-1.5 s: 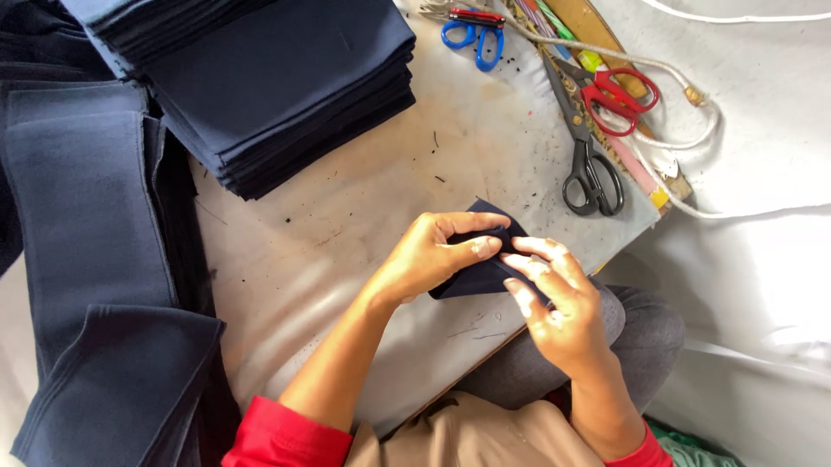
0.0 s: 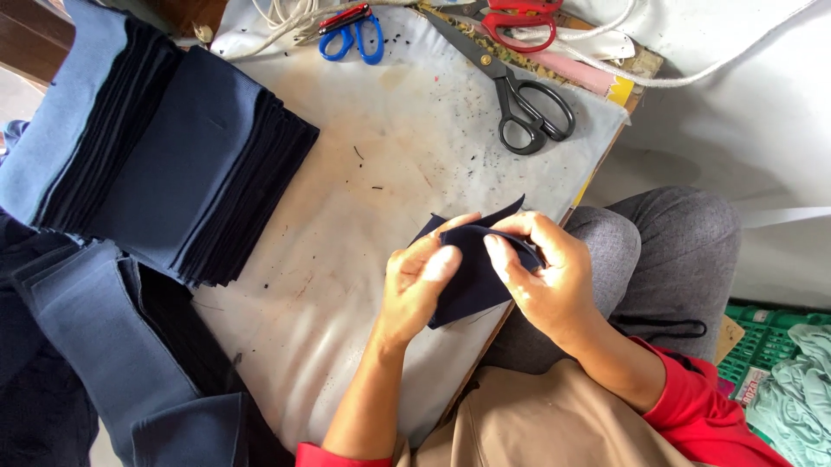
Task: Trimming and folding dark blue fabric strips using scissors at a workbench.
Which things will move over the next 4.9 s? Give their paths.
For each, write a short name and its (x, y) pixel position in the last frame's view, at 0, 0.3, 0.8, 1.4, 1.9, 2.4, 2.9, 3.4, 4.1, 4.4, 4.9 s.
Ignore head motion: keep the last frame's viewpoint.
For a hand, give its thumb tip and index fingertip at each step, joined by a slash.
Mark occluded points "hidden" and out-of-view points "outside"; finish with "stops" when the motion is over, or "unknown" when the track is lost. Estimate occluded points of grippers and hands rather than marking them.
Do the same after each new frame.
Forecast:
dark blue fabric strip: (470, 272) (467, 272) (469, 275) (471, 279) (471, 289) (415, 261) (386, 226) (375, 232) (362, 229) stops
large black tailor scissors: (504, 80) (504, 80) (504, 80) (504, 80) (504, 80) (504, 80) (504, 80) (504, 80) (500, 77) (513, 135) (517, 239)
left hand: (452, 254)/(472, 227) (439, 250)/(457, 222) (437, 251)/(460, 225) (436, 258)/(464, 240) (478, 275)/(483, 255) (349, 254)/(350, 236) (293, 225)/(263, 229) (463, 254)/(453, 233) (446, 238)/(437, 222) (440, 232)/(433, 217) (433, 234)/(435, 225)
right hand: (493, 235)/(494, 232) (503, 237)/(494, 233) (518, 231)/(508, 230) (518, 241)/(512, 225) (515, 262)/(520, 256) (477, 269)/(493, 264) (472, 207)/(470, 181) (480, 247)/(471, 228) (528, 135)/(543, 103) (540, 181)/(536, 160) (522, 304)/(533, 279)

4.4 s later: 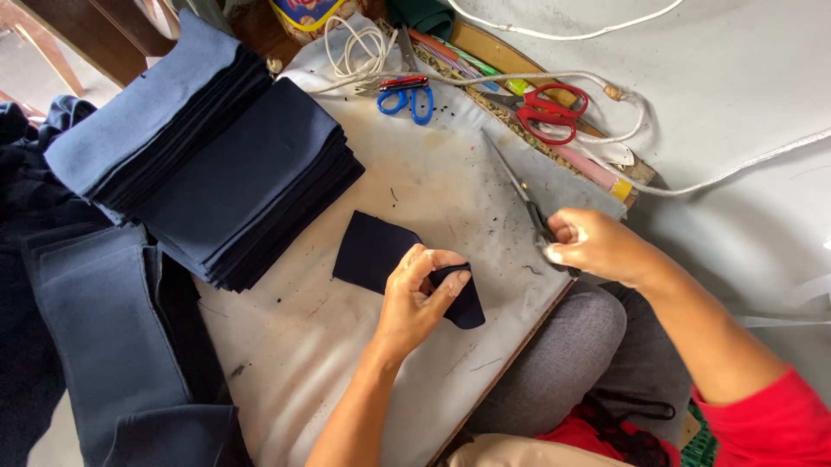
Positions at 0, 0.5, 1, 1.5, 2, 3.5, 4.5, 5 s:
dark blue fabric strip: (392, 259) (390, 260) (390, 259) (391, 260) (393, 261) (231, 177) stops
large black tailor scissors: (532, 208) (527, 298) (520, 312) (520, 318) (536, 283) (524, 179) stops
dark blue fabric strip: (175, 438) (175, 438) (175, 438) (175, 438) (175, 438) (175, 438) (322, 333) (394, 259)
left hand: (466, 278)/(461, 263) (460, 279)/(461, 271) (456, 284)/(462, 279) (458, 289)/(465, 284) (467, 285)/(469, 280) (189, 244)/(128, 236) (280, 234)/(332, 213) (364, 234)/(369, 220)
right hand: (551, 250)/(547, 233) (523, 360)/(534, 338) (513, 382)/(547, 336) (518, 387)/(554, 346) (532, 334)/(547, 325) (311, 112)/(299, 67) (355, 267)/(362, 261) (457, 218)/(455, 208)

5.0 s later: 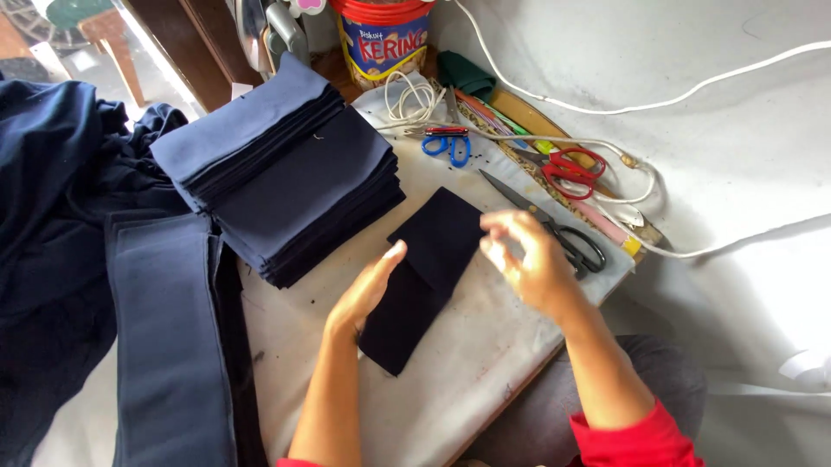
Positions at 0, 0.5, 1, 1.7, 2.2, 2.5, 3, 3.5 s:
dark blue fabric strip: (422, 275) (419, 275) (443, 251) (440, 230) stops
left hand: (399, 249)/(400, 240) (418, 308)/(406, 282) (406, 319)/(418, 296) (416, 323)/(419, 293) (419, 322)/(420, 292) (420, 321)/(422, 293) (419, 319)/(411, 284) (420, 319)/(413, 286)
right hand: (487, 242)/(486, 234) (439, 264)/(431, 261) (652, 297)/(648, 274) (758, 459)/(754, 441) outside outside outside outside

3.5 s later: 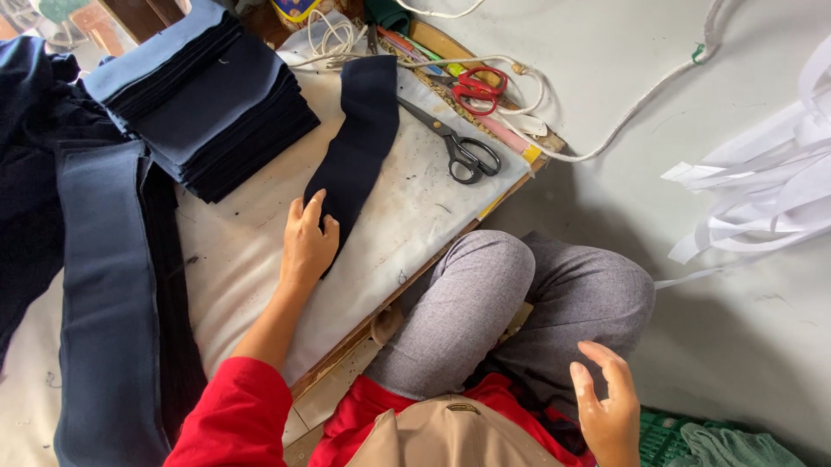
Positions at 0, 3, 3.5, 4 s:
left hand: (326, 219)/(321, 192) (323, 218)/(314, 187) (316, 211)/(308, 186) (314, 198)/(310, 179)

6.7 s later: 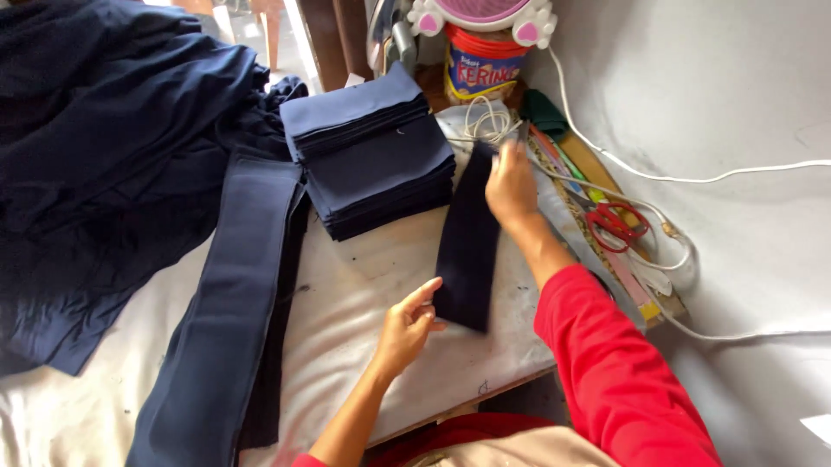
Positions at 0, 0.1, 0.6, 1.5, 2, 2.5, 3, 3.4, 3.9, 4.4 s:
large black tailor scissors: (570, 255) (570, 256) (571, 259) (585, 260) (547, 394) (526, 393) (523, 377) (526, 378) (524, 380) (555, 395)
dark blue fabric strip: (470, 240) (463, 229) (464, 228) (465, 237) (472, 240) (472, 240) (472, 242) (474, 241) (475, 243) (458, 258)
left hand: (430, 313)/(438, 278) (430, 314)/(436, 279) (461, 306)/(456, 276) (459, 311)/(468, 292) (479, 312)/(489, 290) (489, 318)/(486, 296) (490, 322)/(489, 298) (491, 324)/(490, 299) (491, 321)/(485, 292) (445, 353)/(446, 326)
right hand: (496, 163)/(503, 154) (482, 160)/(492, 139) (578, 299)/(586, 276) (611, 317)/(591, 299) (554, 451)/(533, 445) (528, 428)/(516, 439) (528, 416)/(514, 423) (530, 416)/(516, 427) (526, 419)/(515, 430) (577, 414)/(550, 423)

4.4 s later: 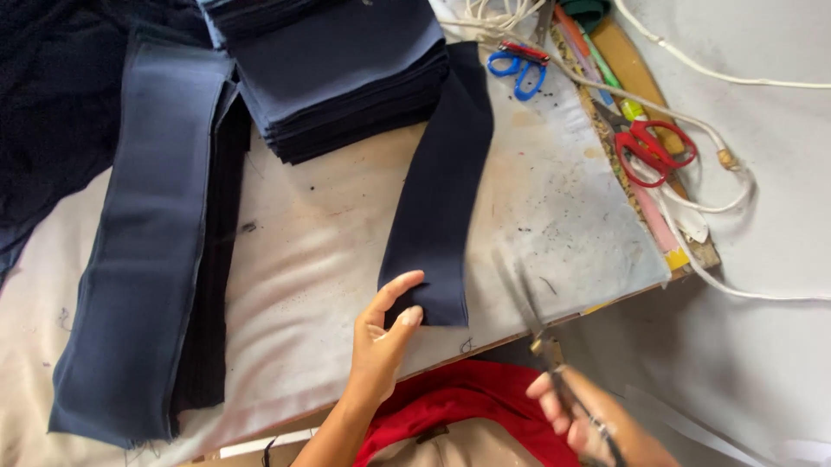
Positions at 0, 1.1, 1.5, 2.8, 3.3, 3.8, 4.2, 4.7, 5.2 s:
dark blue fabric strip: (344, 54) (344, 54) (344, 54) (344, 54) (364, 45) (362, 36) (354, 2) (350, 4) outside
large black tailor scissors: (548, 357) (598, 171) stops
dark blue fabric strip: (441, 192) (452, 222) (456, 282) (492, 183) stops
stack of folded dark blue fabric: (335, 62) (335, 62) (335, 62) (330, 61) (324, 20) (321, 8) outside outside outside
left hand: (418, 313)/(422, 278) (373, 353)/(389, 305) (460, 380)/(400, 294) (297, 110)/(319, 145) outside outside outside outside (403, 57)/(375, 46)
right hand: (572, 381)/(538, 384) (464, 313)/(482, 330) (510, 365)/(509, 375) (381, 87)/(388, 101) (366, 108)/(365, 120) (354, 89)/(354, 94) (345, 60)/(346, 69) (445, 143)/(422, 140) (584, 275)/(586, 261)

